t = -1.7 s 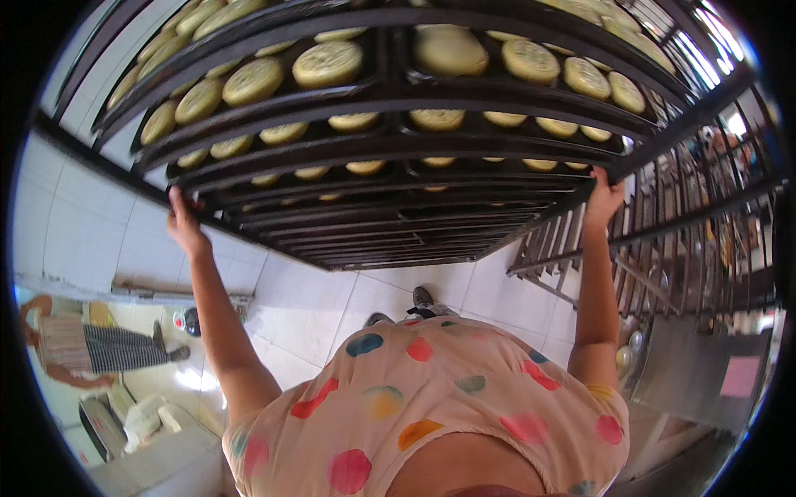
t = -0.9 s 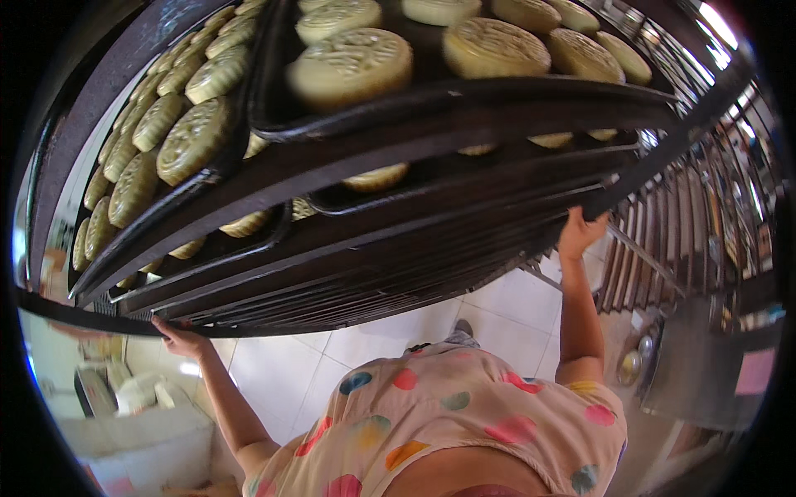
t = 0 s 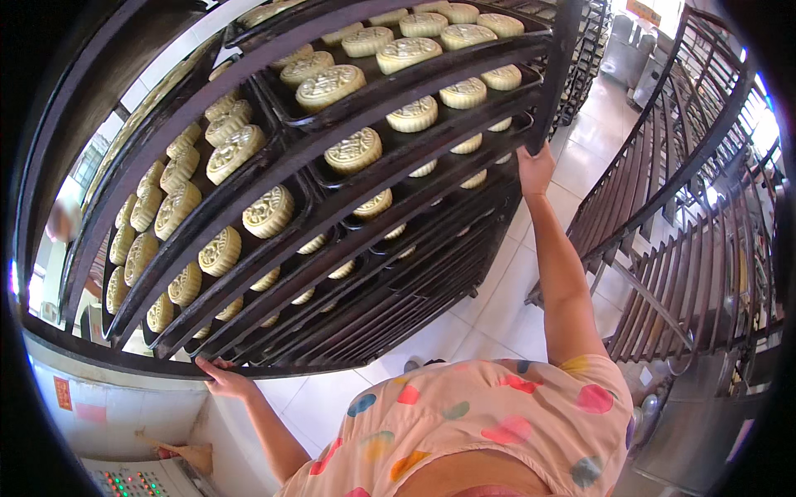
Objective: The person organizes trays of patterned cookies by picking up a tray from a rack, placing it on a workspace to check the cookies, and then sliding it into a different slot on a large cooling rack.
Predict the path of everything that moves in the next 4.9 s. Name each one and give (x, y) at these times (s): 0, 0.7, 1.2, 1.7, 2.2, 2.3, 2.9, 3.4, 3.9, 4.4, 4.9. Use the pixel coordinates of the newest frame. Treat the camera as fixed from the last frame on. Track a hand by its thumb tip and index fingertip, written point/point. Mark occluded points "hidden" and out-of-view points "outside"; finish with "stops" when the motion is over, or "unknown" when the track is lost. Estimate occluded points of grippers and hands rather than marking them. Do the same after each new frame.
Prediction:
dark wheeled rack loaded with mooncake trays: (317, 211) (325, 203) (340, 203) (323, 229) (317, 205) (315, 201) (314, 207) (315, 207) (307, 238) (321, 142) (321, 142)
empty dark wheeled tray rack: (659, 224) (659, 224) (659, 224) (659, 224) (637, 194) (632, 193) (604, 204) (614, 196) (647, 221) (674, 217) (683, 213)
left hand: (198, 358)/(217, 359) (201, 361)/(213, 358) (195, 372)/(197, 370) (225, 389)/(217, 389) (225, 387)/(224, 391) (226, 386)/(226, 391) (229, 386)/(231, 392) (229, 387)/(231, 393) (220, 397)/(216, 404) (402, 309)/(401, 309) (517, 223)/(511, 226)
right hand: (523, 146)/(535, 138) (483, 131)/(499, 126) (532, 163)/(537, 157) (598, 194)/(599, 189) (582, 206)/(585, 200) (581, 212)/(584, 211) (583, 217)/(583, 214) (589, 218)/(587, 212) (599, 234)/(598, 232) (588, 249)/(589, 249) (589, 250)/(589, 250)

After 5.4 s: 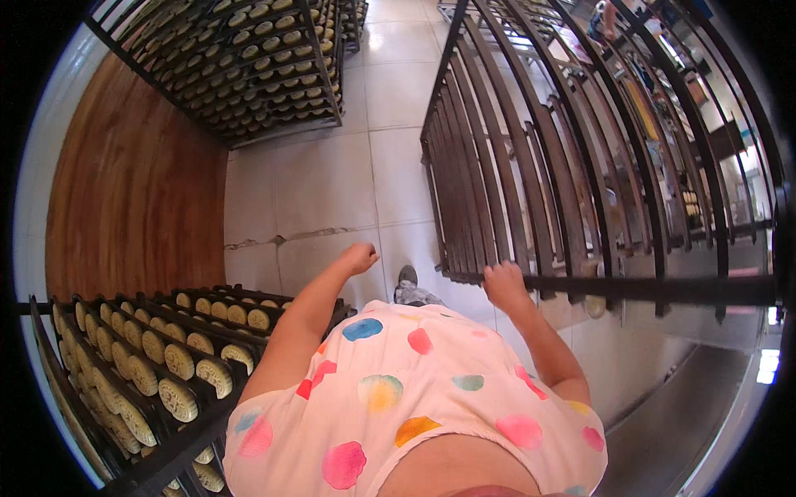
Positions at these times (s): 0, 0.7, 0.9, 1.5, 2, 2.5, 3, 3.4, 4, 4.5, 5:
dark wheeled rack loaded with mooncake trays: (243, 68) (243, 68) (243, 68) (243, 68) (239, 12) (238, 18) (234, 38) (243, 45) (253, 41) outside outside
empty dark wheeled tray rack: (560, 186) outside stops
left hand: (377, 257)/(371, 257) (305, 223)/(306, 229) (286, 179)/(288, 183) (191, 96)/(190, 99) (124, 61)/(121, 70) (124, 64)/(124, 69) (121, 76)/(111, 85) (118, 84)/(109, 87) (123, 84)/(112, 88) (198, 52)/(190, 54) outside
right hand: (486, 282)/(491, 279) (427, 116)/(430, 113) (386, 59)/(387, 58) outside outside outside outside outside outside outside outside

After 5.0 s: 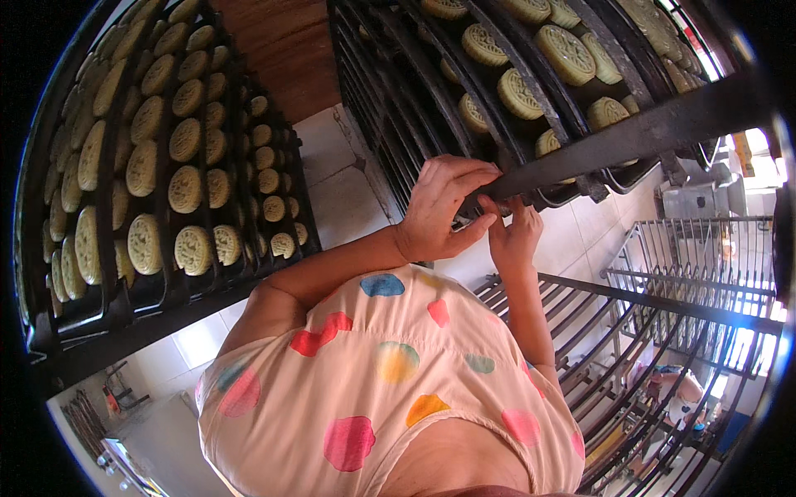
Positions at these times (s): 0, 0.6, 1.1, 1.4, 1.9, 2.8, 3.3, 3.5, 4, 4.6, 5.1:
dark wheeled rack loaded with mooncake trays: (498, 87) (477, 79) (455, 86) (400, 126) (358, 140) (342, 113) (281, 86) stops
dark wheeled rack loaded with mooncake trays: hidden (640, 165) (640, 165) (640, 165) (640, 165) (640, 165) (640, 165) (640, 165) (640, 165) (680, 77) (675, 73)
left hand: (486, 213)/(488, 171) (350, 201)/(326, 177) (332, 205)/(307, 185) (302, 206)/(276, 182) (274, 219)/(255, 199) (236, 268)/(209, 257) (339, 251)/(332, 258) (413, 208)/(405, 212) (524, 188)/(516, 189) (602, 29)/(596, 24) outside
right hand: (485, 202)/(495, 189) (363, 237)/(371, 221) (357, 227)/(354, 205) (349, 233)/(339, 216) (336, 250)/(333, 237) (520, 223)/(518, 216) (569, 207)/(565, 202) (600, 202)/(596, 198) (680, 172)/(681, 169) (697, 150)/(703, 155) (704, 158)/(703, 161)

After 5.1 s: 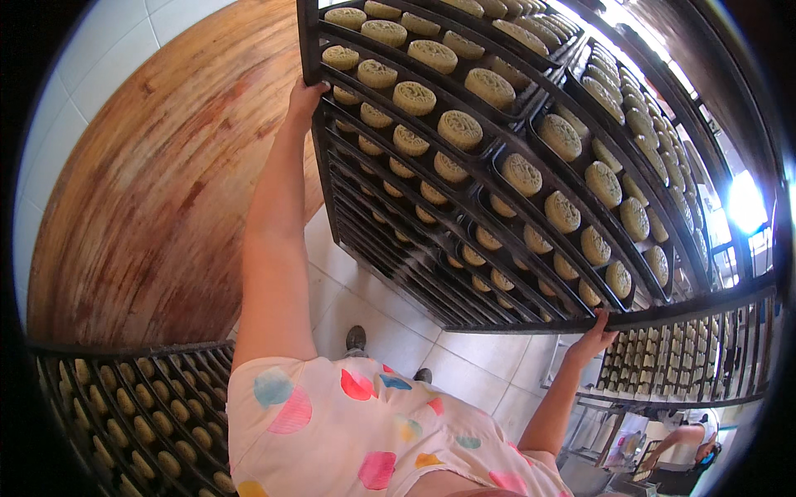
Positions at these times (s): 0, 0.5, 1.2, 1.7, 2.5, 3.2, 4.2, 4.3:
dark wheeled rack loaded with mooncake trays: (498, 186) (480, 222) (447, 241) (476, 226) (456, 49) (542, 54) (525, 33) (526, 31)
left hand: (326, 84)/(323, 77) (297, 116)/(288, 113) (276, 177)/(258, 172) (299, 131)/(288, 127) (339, 62)/(307, 48) (518, 84)/(474, 58) (460, 137)/(389, 124) (459, 138)/(389, 125)
right hand: (605, 312)/(605, 311) (617, 303)/(617, 301) (626, 316)/(630, 310) (611, 336)/(615, 334) (473, 180)/(483, 171) (599, 103)/(590, 101) (579, 53)/(576, 44) (579, 53)/(576, 43)

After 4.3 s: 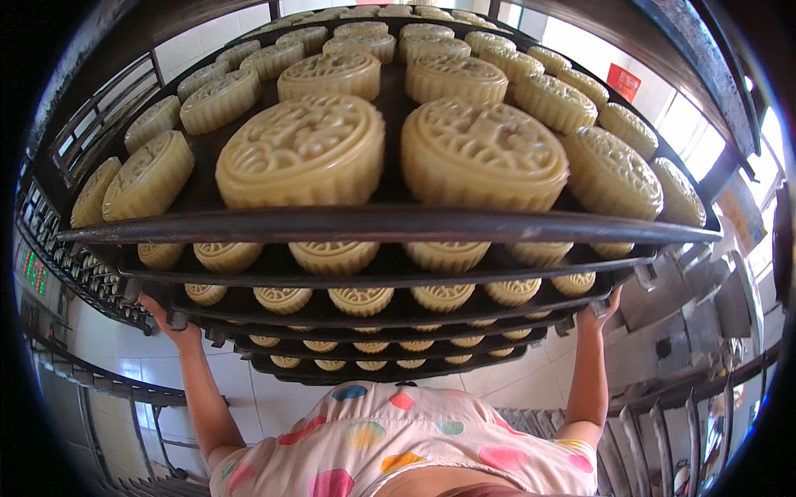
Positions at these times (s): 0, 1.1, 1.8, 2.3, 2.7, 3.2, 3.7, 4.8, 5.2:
dark wheeled rack loaded with mooncake trays: (386, 230) (389, 262) (402, 263) (530, 197) (513, 194) (470, 215) (488, 169) (485, 203) (485, 197)
left hand: (143, 304)/(152, 272) (130, 318)/(139, 292) (125, 335)/(135, 314) (377, 468)/(326, 451) (590, 330)/(577, 331) (568, 319)/(568, 358) (590, 340)/(583, 385) (596, 321)/(595, 358) (589, 329)/(580, 363)
right hand: (601, 283)/(611, 264) (599, 275)/(602, 262) (587, 269)/(583, 249) (578, 306)/(555, 298) (547, 253)/(536, 255) (502, 110)/(494, 109) (435, 49)/(429, 55) stops

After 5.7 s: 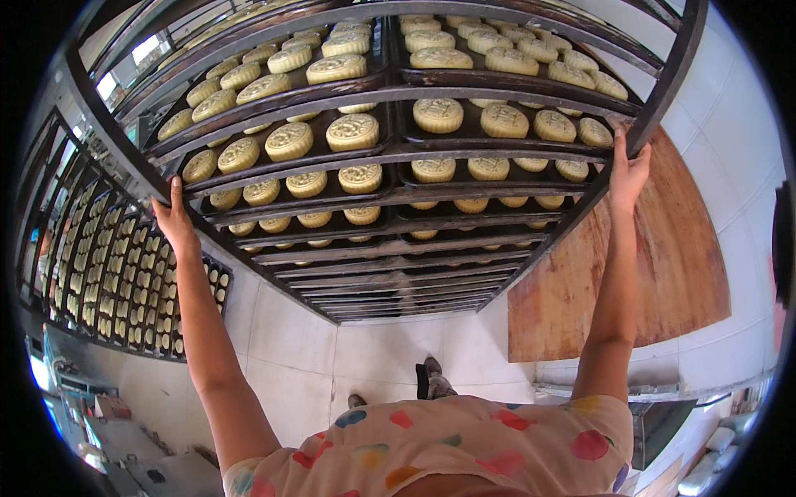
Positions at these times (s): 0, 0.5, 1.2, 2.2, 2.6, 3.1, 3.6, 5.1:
dark wheeled rack loaded with mooncake trays: (392, 174) (388, 190) (365, 189) (417, 162) (374, 167) (330, 146) stops
empty dark wheeled tray rack: (233, 126) (233, 126) (233, 126) (233, 126) (233, 126) (233, 126) (233, 126) (255, 69)
left hand: (175, 179)/(173, 178) (175, 176)/(171, 176) (181, 180)/(172, 171) (216, 130)/(212, 139) (230, 149)/(211, 131) (214, 169)/(212, 147) (204, 154)/(207, 156) (241, 109)/(246, 111)
right hand: (621, 135)/(627, 143) (625, 136)/(630, 141) (639, 146)/(652, 154) (640, 177)/(655, 179) (557, 264)/(567, 270) (306, 307)/(310, 308) (259, 184)/(261, 187) (290, 64)/(291, 67)

